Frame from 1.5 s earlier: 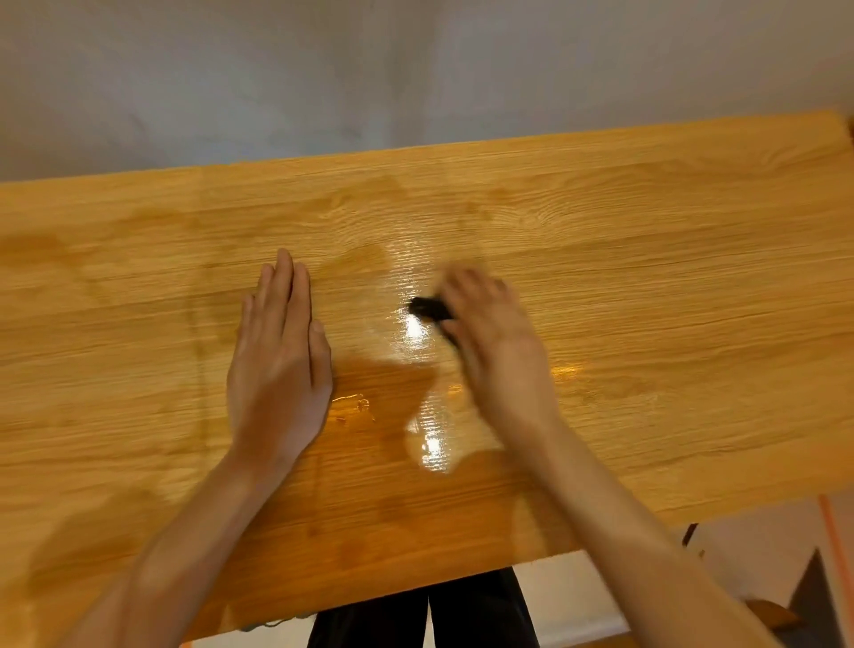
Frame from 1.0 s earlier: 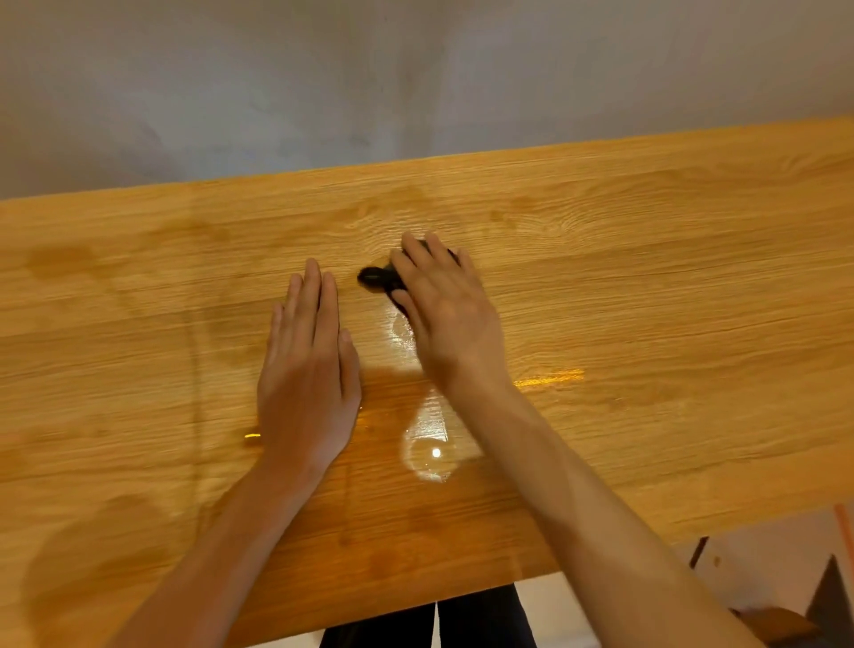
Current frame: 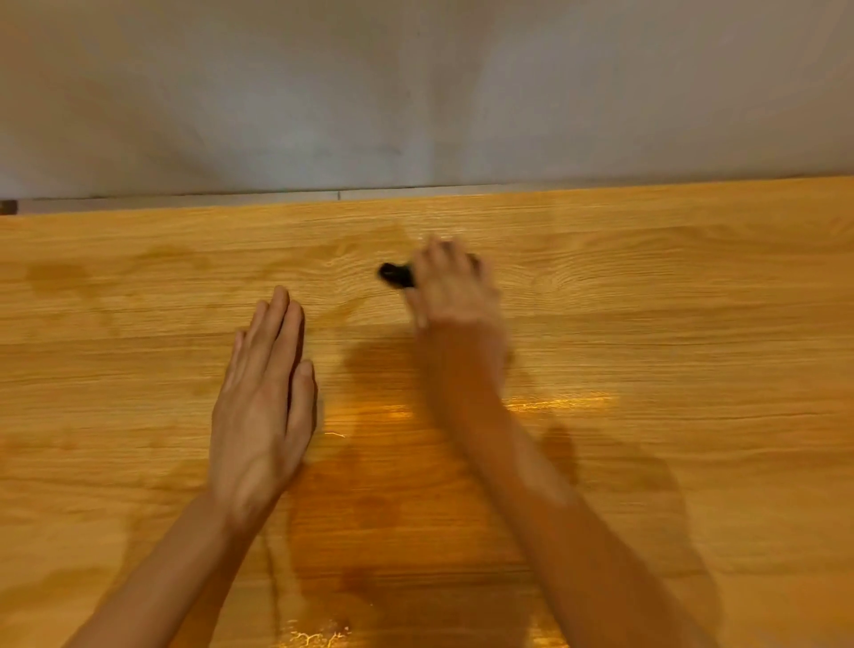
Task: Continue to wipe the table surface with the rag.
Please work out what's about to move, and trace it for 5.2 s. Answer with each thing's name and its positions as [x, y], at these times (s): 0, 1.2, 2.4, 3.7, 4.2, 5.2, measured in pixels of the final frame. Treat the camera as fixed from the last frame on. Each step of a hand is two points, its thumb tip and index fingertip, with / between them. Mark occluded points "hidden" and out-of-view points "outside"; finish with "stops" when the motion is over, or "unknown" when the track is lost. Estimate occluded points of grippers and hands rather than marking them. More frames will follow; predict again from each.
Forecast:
small black rag: [408, 277] [423, 217] [324, 186] [322, 302] [281, 257] [220, 208]
left hand: [304, 360]/[294, 300] [297, 284]/[279, 229] [255, 289]/[240, 236] [168, 309]/[146, 255] [173, 308]/[149, 254] [149, 351]/[125, 293]
right hand: [421, 294]/[422, 248] [443, 242]/[441, 188] [319, 172]/[337, 181] [322, 315]/[332, 268] [281, 268]/[293, 224] [223, 214]/[231, 177]

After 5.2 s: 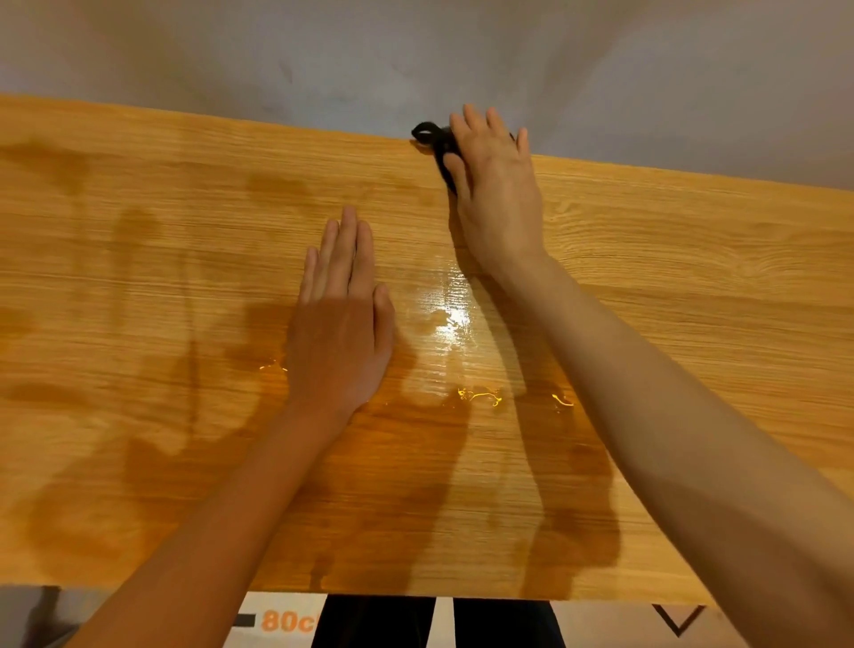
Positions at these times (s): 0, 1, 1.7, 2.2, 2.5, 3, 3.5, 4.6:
small black rag: [447, 146] [436, 324] [462, 347] [469, 378] [639, 403] [481, 422] [462, 443] [642, 451]
left hand: [374, 279]/[355, 217] [371, 279]/[353, 219] [406, 403]/[392, 339] [404, 403]/[392, 344] [403, 402]/[391, 343] [402, 402]/[392, 344] [401, 399]/[392, 340] [379, 478]/[371, 415]
right hand: [458, 152]/[462, 115] [444, 337]/[447, 291] [475, 362]/[473, 319] [482, 401]/[480, 354] [652, 427]/[655, 382] [507, 444]/[503, 393] [481, 465]/[494, 416] [653, 475]/[662, 427]

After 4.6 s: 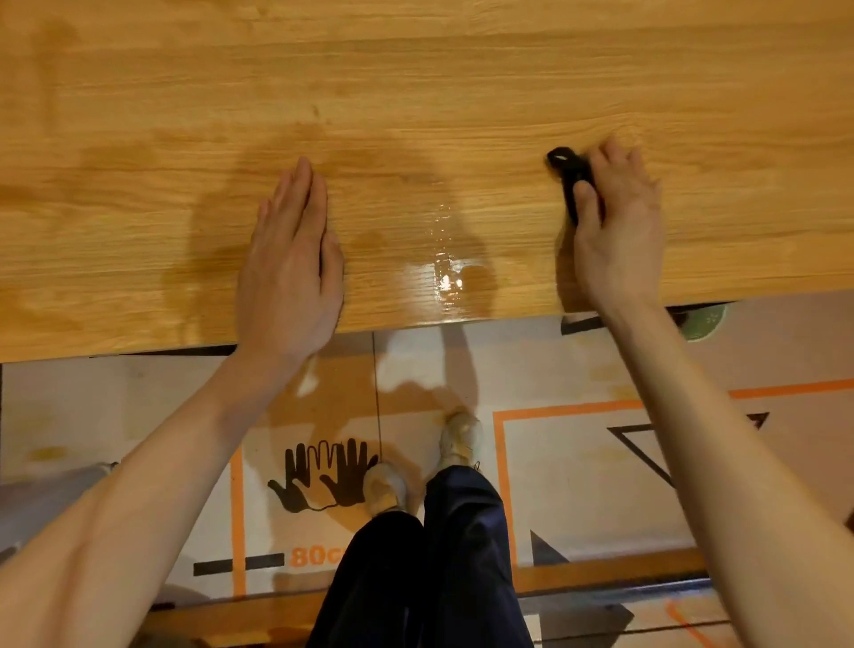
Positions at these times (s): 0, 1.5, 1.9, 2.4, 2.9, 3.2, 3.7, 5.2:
small black rag: [578, 174] [422, 262] [446, 278] [542, 314] [528, 315] [427, 321] [312, 345] [291, 219]
left hand: [324, 225]/[307, 170] [323, 232]/[311, 175] [324, 239]/[311, 180] [326, 240]/[311, 180] [310, 239]/[299, 183] [148, 253]/[134, 201] stops
right hand: [588, 186]/[593, 149] [432, 271]/[430, 230] [465, 291]/[472, 253] [558, 331]/[555, 289] [534, 327]/[535, 284] [440, 331]/[441, 283] [351, 341]/[320, 318] [293, 220]/[289, 186]

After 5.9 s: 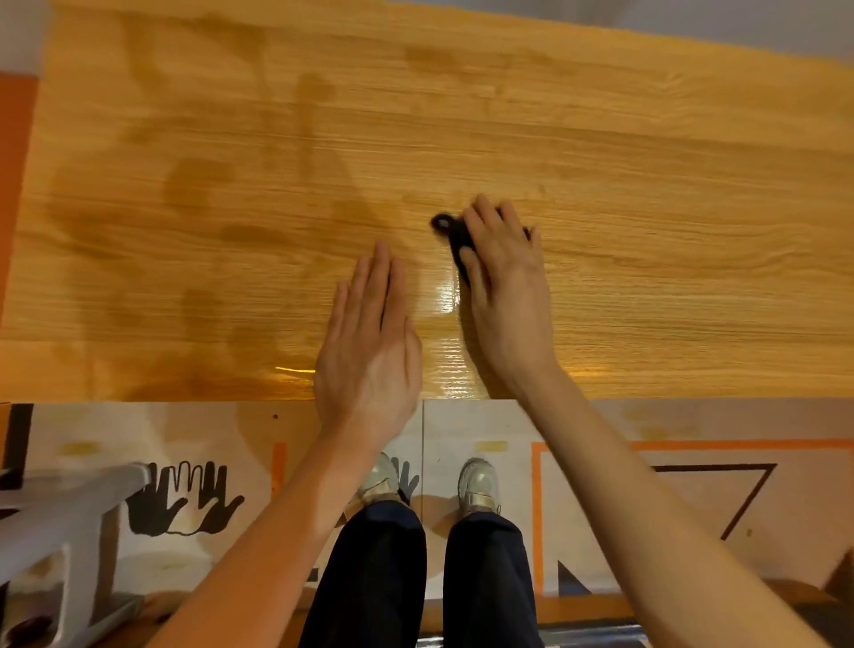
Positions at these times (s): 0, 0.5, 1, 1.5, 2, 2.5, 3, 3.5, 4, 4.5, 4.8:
small black rag: [460, 236] [436, 228] [428, 226] [478, 186] [612, 168] [535, 145] [420, 117] [424, 74] [468, 52] [533, 19] [467, 1]
left hand: [407, 314]/[389, 254] [402, 315]/[387, 257] [403, 314]/[389, 258] [409, 312]/[396, 253] [344, 144]/[331, 90] [351, 146]/[333, 96] [349, 149]/[334, 98] [354, 148]/[338, 98] [351, 71]/[339, 22] [352, 70]/[339, 24] [352, 77]/[338, 26]
right hand: [472, 251]/[473, 213] [445, 235]/[443, 200] [443, 236]/[446, 199] [490, 199]/[493, 162] [622, 176]/[627, 141] [544, 159]/[538, 127] [438, 127]/[430, 101] [435, 81]/[433, 59] [477, 68]/[480, 36] [544, 20]/outside outside

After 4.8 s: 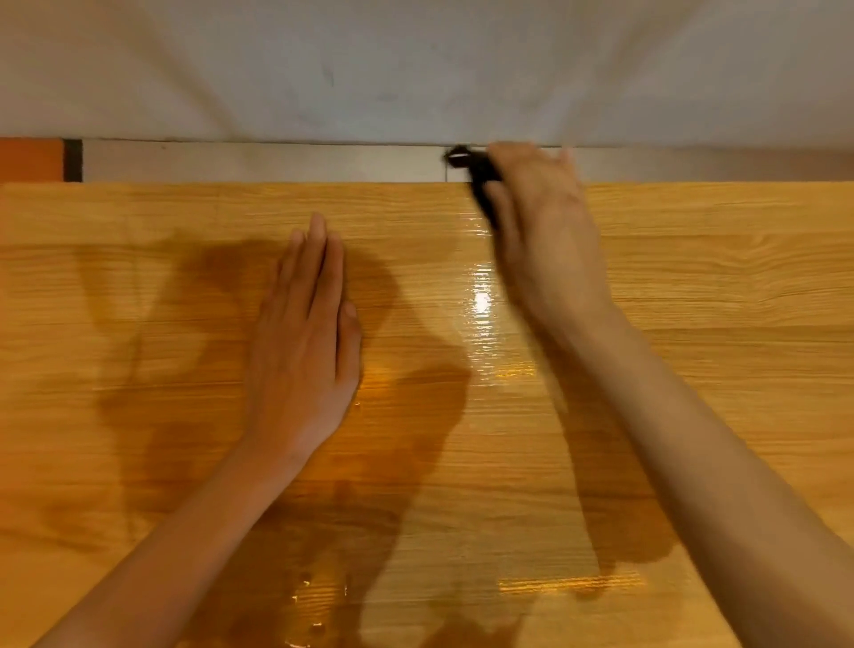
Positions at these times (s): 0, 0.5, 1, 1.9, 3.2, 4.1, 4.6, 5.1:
small black rag: [484, 174] [368, 170] [380, 171] [226, 190] [345, 370] [323, 363] [267, 417] [409, 448]
left hand: [345, 296]/[325, 230] [346, 294]/[327, 226] [254, 305]/[221, 236] [203, 318]/[165, 252] [195, 314]/[165, 256] [192, 313]/[166, 251] [199, 459]/[178, 396] [196, 517]/[165, 450]
right hand: [504, 180]/[493, 151] [364, 149]/[382, 161] [384, 149]/[392, 165] [232, 198]/[233, 161] [369, 385]/[350, 335] [337, 378]/[327, 332] [288, 435]/[283, 387] [419, 477]/[433, 421]

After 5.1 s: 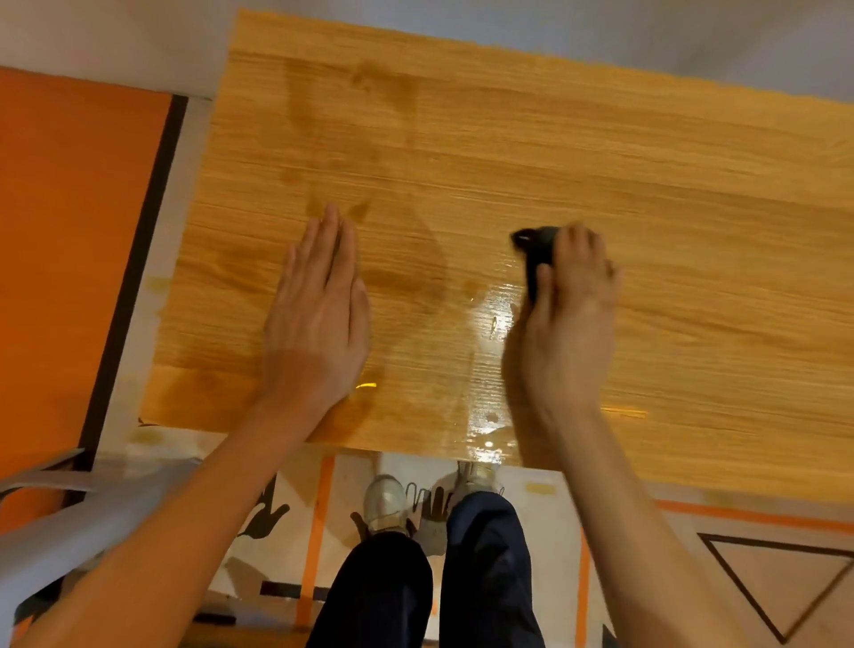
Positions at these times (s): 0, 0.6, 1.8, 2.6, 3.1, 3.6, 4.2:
small black rag: [542, 250] [571, 301] [647, 365] [480, 468] [451, 464] [464, 457] [403, 455]
left hand: [357, 273]/[339, 218] [358, 277]/[339, 218] [350, 344]/[330, 285] [341, 346]/[339, 293] [352, 357]/[343, 334] [258, 374]/[264, 343] [256, 370]/[247, 314]
right hand: [553, 268]/[564, 231] [579, 325]/[600, 285] [667, 383]/[673, 336] [477, 481]/[465, 440] [467, 473]/[449, 454] [480, 465]/[462, 450] [418, 463]/[394, 445]

